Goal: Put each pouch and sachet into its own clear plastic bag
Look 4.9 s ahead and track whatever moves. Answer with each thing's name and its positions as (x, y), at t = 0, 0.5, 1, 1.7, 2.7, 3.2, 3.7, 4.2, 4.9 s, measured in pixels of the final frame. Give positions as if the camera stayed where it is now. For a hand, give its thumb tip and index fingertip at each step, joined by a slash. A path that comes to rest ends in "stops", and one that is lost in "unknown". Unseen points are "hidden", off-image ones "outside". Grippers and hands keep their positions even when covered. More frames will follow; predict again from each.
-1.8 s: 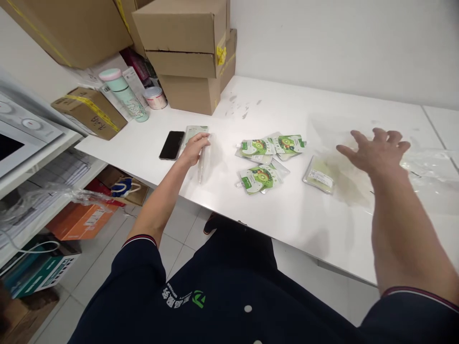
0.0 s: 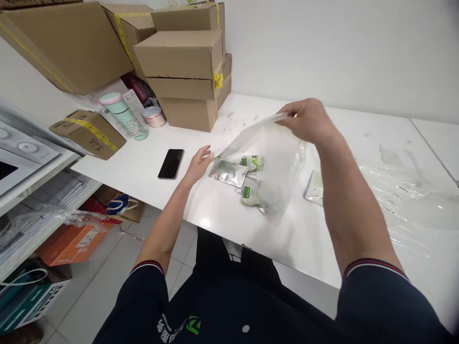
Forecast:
green kiwi-print pouch: (258, 196) (258, 196) (258, 196) (258, 196) (258, 196) (258, 196) (258, 196) (281, 189) (215, 209)
silver-backed pale green sachet: (229, 173) (232, 179) (233, 178) (261, 164) stops
plain clear plastic bag: hidden hidden hidden (204, 192) (204, 188) (212, 189) (220, 182) (222, 187) (225, 187)
large clear plastic bag: (265, 161) (390, 104) (358, 169) (367, 188) hidden hidden hidden hidden hidden
left hand: (212, 154)/(211, 148) (224, 177)/(221, 169) (227, 178)/(226, 171) (202, 182)/(211, 187) (191, 184)/(200, 183) (194, 197)/(198, 197) (197, 208)/(187, 201) (199, 230)/(191, 219) (203, 219)/(205, 220)
right hand: (278, 119)/(276, 121) outside/(445, 102) (379, 161)/(390, 161) (224, 208)/(218, 210) (214, 192)/(211, 182) (226, 187)/(228, 176) (260, 156)/(263, 145) (291, 190)/(287, 181) (226, 214)/(212, 209)

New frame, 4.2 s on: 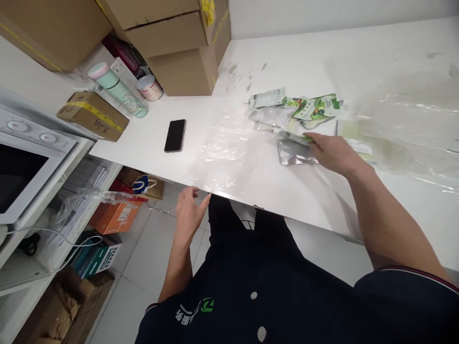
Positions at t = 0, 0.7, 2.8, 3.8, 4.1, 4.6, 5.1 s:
green kiwi-print pouch: (293, 139) (218, 171) (209, 174) (205, 173) (212, 173) (219, 169) (215, 127)
plain clear plastic bag: (227, 151) (230, 152) (216, 161) (213, 162) (215, 165) (220, 167) (214, 128)
left hand: (207, 195)/(199, 186) (211, 186)/(213, 187) (209, 181)/(207, 178) (204, 151)/(196, 152) (216, 151)/(206, 156) (227, 147)/(217, 152) (223, 151)/(222, 131)
right hand: (307, 144)/(302, 135) (234, 179)/(219, 176) (228, 166)/(219, 168) (222, 167)/(212, 166) (223, 154)/(218, 144) (222, 153)/(220, 136) unknown

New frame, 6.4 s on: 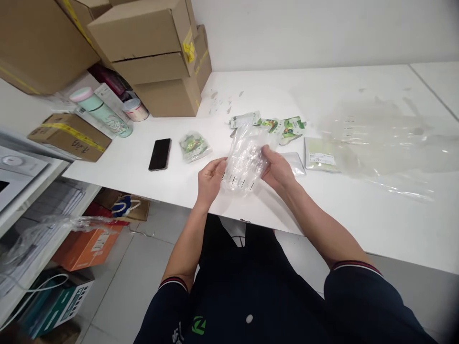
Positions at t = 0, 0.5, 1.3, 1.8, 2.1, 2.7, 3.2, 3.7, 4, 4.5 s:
silver-backed pale green sachet: (293, 164) (293, 164) (293, 164) (272, 165) (273, 162) (222, 207) (230, 205) (230, 205) (219, 186) (215, 181)
clear plastic bag with black marks: (245, 161) (229, 172) (234, 163) (226, 174) (231, 177) (227, 174) (228, 173) (225, 175) (220, 170) (215, 164)
left hand: (224, 162)/(226, 158) (218, 166)/(218, 159) (213, 171)/(224, 160) (210, 209)/(213, 213) (223, 222)/(231, 221) (221, 219)/(214, 220) (224, 220)/(215, 221) (218, 216)/(225, 211) (205, 183)/(206, 187) (202, 180)/(207, 177)
right hand: (264, 142)/(259, 149) (231, 168)/(239, 147) (235, 130)/(237, 137) (276, 172)/(270, 156) (284, 165)/(278, 156) (235, 210)/(223, 199) (248, 210)/(230, 196) (253, 215)/(239, 199) (235, 175)/(235, 171) (242, 184)/(228, 176)

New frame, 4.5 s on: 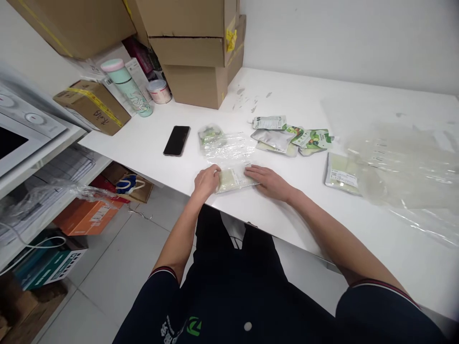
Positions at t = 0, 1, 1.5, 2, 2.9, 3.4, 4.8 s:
silver-backed pale green sachet: (235, 178) (234, 174) (239, 178) (252, 181) (227, 173) (217, 147) (217, 152)
clear plastic bag with black marks: (232, 161) (234, 173) (238, 176) (249, 179) (226, 173) (216, 148) (217, 153)
left hand: (216, 173)/(222, 171) (219, 178)/(214, 169) (246, 160)/(239, 152) (255, 156)/(246, 157) (246, 179)/(243, 178) (215, 164)/(220, 159) (275, 171)/(261, 149)
right hand: (256, 186)/(243, 175) (243, 163)/(249, 158) (248, 156)/(255, 165) (252, 147)/(247, 168) (228, 189)/(233, 185) (221, 166)/(219, 172) (386, 136)/(361, 140)

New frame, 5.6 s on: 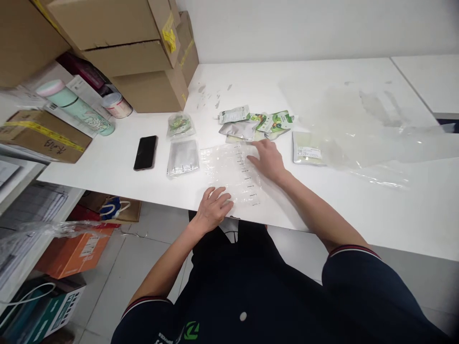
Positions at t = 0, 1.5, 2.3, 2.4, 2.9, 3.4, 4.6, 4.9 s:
silver-backed pale green sachet: (239, 130) (227, 194) (228, 195) (228, 196) (225, 194) (221, 176) (225, 187) (228, 189)
clear plastic bag with black marks: (231, 175) (225, 172) (222, 162) (223, 158) (223, 167) (221, 164) (227, 184) (229, 185)
left hand: (224, 202)/(232, 205) (220, 208)/(216, 214) (214, 141)/(214, 135) (199, 132)/(203, 122) (218, 204)/(221, 192) (207, 175)/(200, 168) (210, 185)/(203, 173) (210, 188)/(213, 180)
right hand: (243, 160)/(247, 146) (250, 202)/(238, 195) (250, 201)/(239, 196) (250, 201)/(239, 196) (247, 197)/(239, 195) (235, 164)/(236, 158) (239, 174)/(241, 175) (236, 175)/(239, 164)

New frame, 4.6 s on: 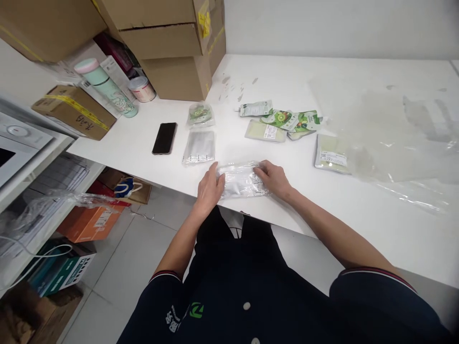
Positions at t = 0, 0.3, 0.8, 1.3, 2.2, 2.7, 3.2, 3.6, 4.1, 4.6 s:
silver-backed pale green sachet: (241, 181) (242, 183) (240, 183) (246, 182) (239, 188) (257, 166) (227, 143) (222, 141) stops
clear plastic bag with black marks: (241, 179) (242, 179) (240, 180) (246, 178) (240, 184) (259, 165) (227, 143) (222, 141) stops
clear plastic bag: hidden hidden hidden hidden hidden hidden hidden (378, 121) (373, 128) (336, 102)
left hand: (224, 176)/(219, 164) (223, 179)/(227, 173) (250, 171)/(240, 170) (248, 158)/(247, 162) (254, 167)/(244, 161) (254, 163)/(257, 156) (235, 159)/(245, 153) (232, 161)/(236, 159) (229, 164)/(234, 159) (242, 156)/(244, 153)
right hand: (254, 169)/(256, 172) (251, 171)/(255, 160) (252, 160)/(254, 157) (258, 151)/(261, 164) (250, 180)/(261, 184) (261, 164)/(263, 162) (223, 160)/(224, 158) (291, 151)/(288, 153) (399, 118)/(394, 121) (339, 123)/(338, 124)

